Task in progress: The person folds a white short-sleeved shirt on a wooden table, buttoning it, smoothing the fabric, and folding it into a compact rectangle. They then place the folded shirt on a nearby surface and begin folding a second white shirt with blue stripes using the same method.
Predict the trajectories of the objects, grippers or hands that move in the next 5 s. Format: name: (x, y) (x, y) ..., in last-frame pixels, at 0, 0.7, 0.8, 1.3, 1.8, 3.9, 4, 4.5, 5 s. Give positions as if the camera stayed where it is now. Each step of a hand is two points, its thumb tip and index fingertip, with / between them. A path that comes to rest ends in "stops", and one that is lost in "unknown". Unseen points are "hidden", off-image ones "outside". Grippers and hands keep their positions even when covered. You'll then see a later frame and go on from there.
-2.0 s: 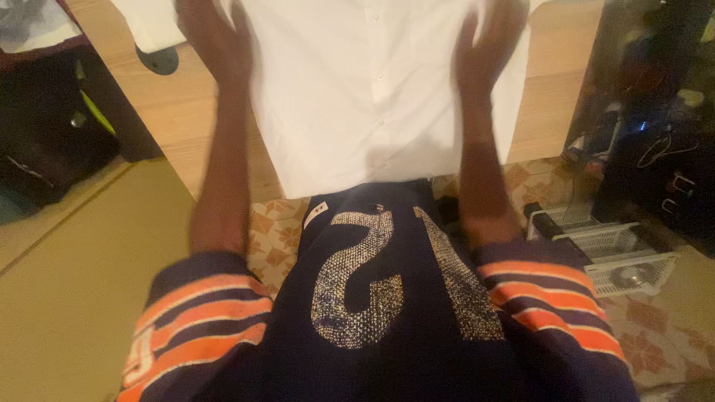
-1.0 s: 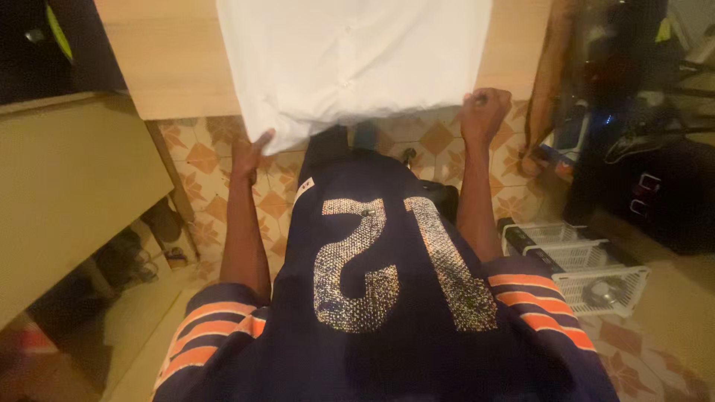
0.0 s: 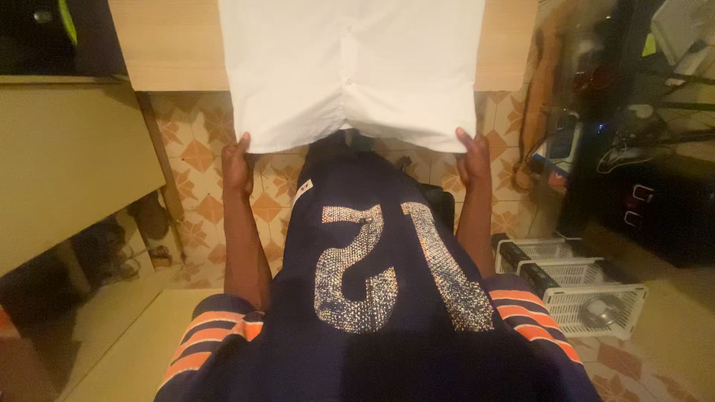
white short-sleeved shirt: (352, 58) (360, 5) (364, 0) (379, 6) outside (342, 62) (342, 61) (343, 48) (340, 35)
left hand: (246, 133)/(253, 137) outside outside outside (231, 20)/(230, 19) (228, 36)/(212, 31) (232, 39)/(214, 33) (211, 43)/(212, 48) (213, 52)/(208, 52)
right hand: (459, 132)/(461, 120) outside outside (525, 24)/(537, 20) (512, 32)/(511, 31) (468, 25)/(482, 24) (468, 25)/(482, 24) (470, 36)/(479, 39) (476, 45)/(483, 39)

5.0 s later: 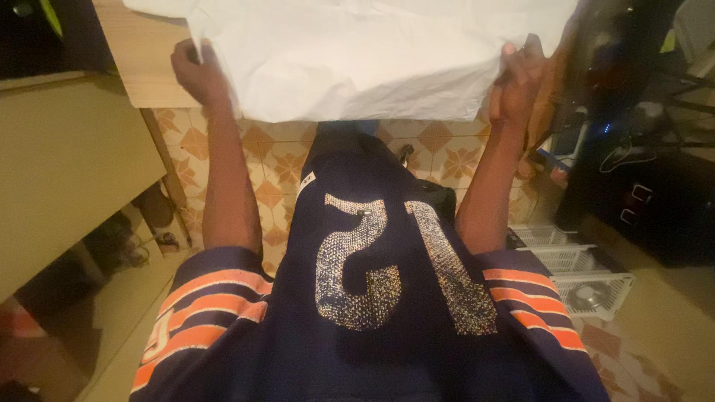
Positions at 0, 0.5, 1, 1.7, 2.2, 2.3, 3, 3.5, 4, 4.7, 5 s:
white short-sleeved shirt: (360, 50) (347, 38) (367, 32) (364, 24) (358, 29) (356, 28) outside outside outside outside outside
left hand: (204, 43)/(198, 42) (120, 16)/(122, 10) outside (201, 41)/(206, 45) (200, 51)/(202, 50) (210, 59)/(208, 50) (219, 44)/(188, 16) (271, 77)/(250, 51) (264, 49)/(255, 56) (254, 48)/(252, 49) (259, 46)/(248, 44)
right hand: (504, 49)/(512, 42) (549, 18)/outside outside (496, 68)/(502, 89) (503, 44)/(499, 60) (495, 49)/(493, 62) (462, 20)/(478, 9) (325, 25)/outside outside outside outside

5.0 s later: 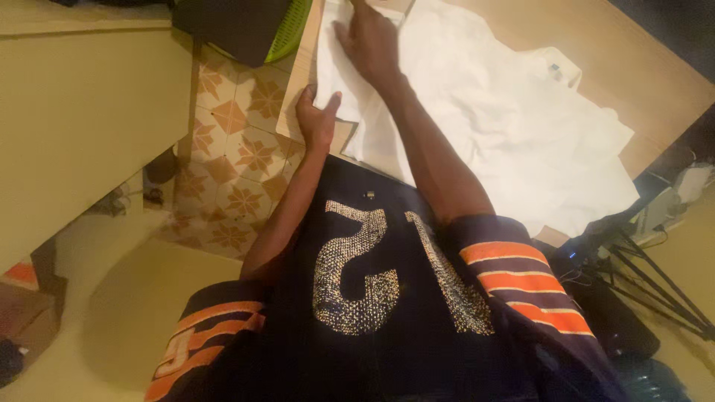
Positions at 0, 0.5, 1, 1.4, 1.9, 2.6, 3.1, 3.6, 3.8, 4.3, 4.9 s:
white short-sleeved shirt: (475, 117) (477, 121) (510, 131) (509, 122) (515, 126) (547, 126) (547, 126) (547, 119) (593, 144) (569, 120) (586, 125)
left hand: (339, 91)/(329, 85) (358, 125)/(353, 123) (369, 136)/(375, 121) (358, 129)/(362, 119) (384, 141)/(376, 132) (390, 153)/(397, 119) (454, 165)/(467, 149) (511, 169)/(523, 149) (519, 139)/(527, 125) (563, 82)/(547, 101) (533, 136)/(564, 131)
right hand: (342, 23)/(351, 5) (366, 25)/(368, 30) (433, 73)/(448, 68) (402, 29)/(413, 21) (412, 43)/(420, 25) (407, 68)/(451, 27) (531, 151)/(558, 152) (551, 180)/(554, 185) (564, 183)/(564, 188) (492, 161)/(492, 159) (498, 169)/(511, 152)

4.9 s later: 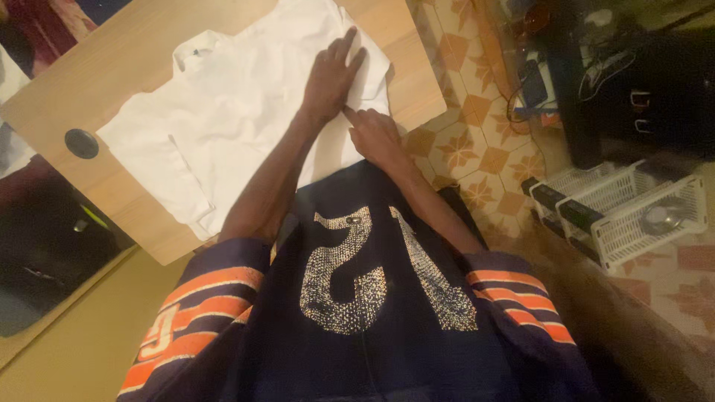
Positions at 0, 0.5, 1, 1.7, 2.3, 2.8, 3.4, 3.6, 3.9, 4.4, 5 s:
white short-sleeved shirt: (251, 114) (251, 116) (246, 117) (247, 120) (240, 125) (247, 121) (251, 113) (246, 117) (250, 118) (255, 122) (233, 135)
left hand: (349, 77)/(361, 47) (340, 93)/(355, 58) (306, 51)/(305, 46) (303, 62)/(313, 42) (289, 86)/(296, 63) (332, 32)/(319, 30) (334, 48)/(319, 27) (312, 69)/(304, 47) (345, 106)/(337, 77) (355, 117)/(348, 91) (330, 69)/(330, 72)
right hand: (354, 129)/(347, 107) (355, 128)/(352, 125) (345, 113)/(356, 117) (356, 117)/(354, 118) (349, 140)/(351, 137) (378, 121)/(377, 116) (382, 129)/(376, 112) (384, 126)/(380, 109) (383, 107)/(396, 95) (378, 112)/(391, 107) (340, 124)/(342, 106)

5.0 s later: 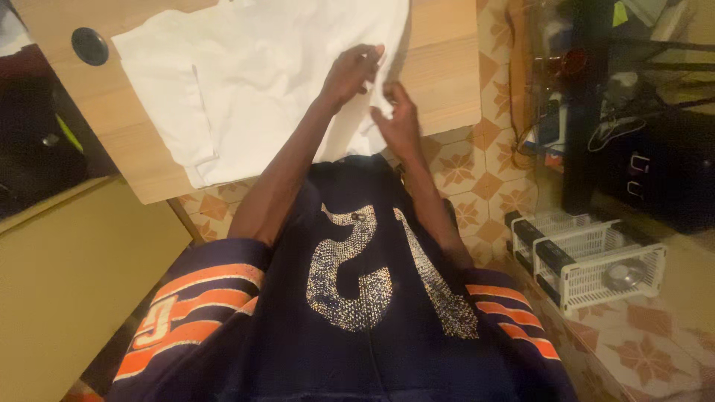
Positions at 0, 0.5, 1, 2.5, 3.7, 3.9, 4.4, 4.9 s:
white short-sleeved shirt: (268, 80) (238, 73) (249, 87) (246, 81) (246, 81) (246, 81) (246, 81) (263, 83)
left hand: (380, 52)/(376, 55) (316, 24)/outside (228, 36)/(217, 7) (285, 14)/(277, 6) (283, 104)/(257, 56) (275, 94)/(248, 46) (289, 168)/(296, 139) (268, 143)/(274, 129)
right hand: (371, 109)/(379, 92) (295, 124)/(295, 107) (245, 151)/(244, 135) (292, 128)/(313, 96) (305, 134)/(323, 97) (322, 140)/(338, 105) (313, 167)/(316, 123) (349, 143)/(345, 133)

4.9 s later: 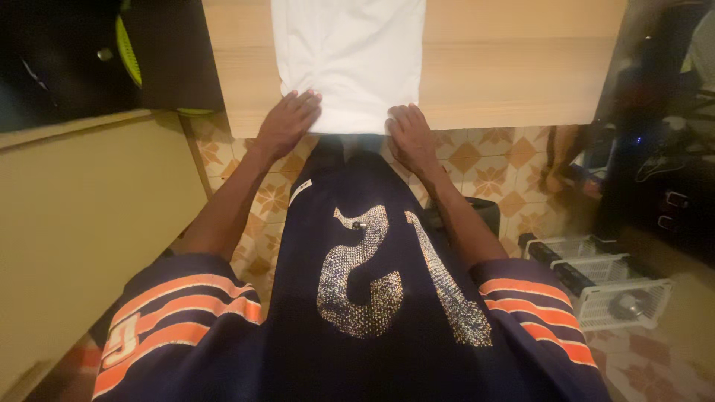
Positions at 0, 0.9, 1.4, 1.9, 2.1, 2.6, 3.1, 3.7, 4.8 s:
white short-sleeved shirt: (350, 56) (335, 40) (336, 29) outside outside outside outside outside outside
left hand: (308, 121)/(316, 109) (283, 59)/(285, 54) (284, 37)/(283, 35) (304, 6)/(306, 10) (289, 1)/(294, 8) outside/(285, 1) outside (369, 29)/outside (357, 105)/(367, 86)
right hand: (391, 134)/(389, 123) (381, 146)/(366, 102) (405, 86)/(400, 82) (423, 38)/(430, 42) (432, 31)/(428, 50) (417, 2)/outside outside outside/(435, 3) (406, 57)/(409, 48)

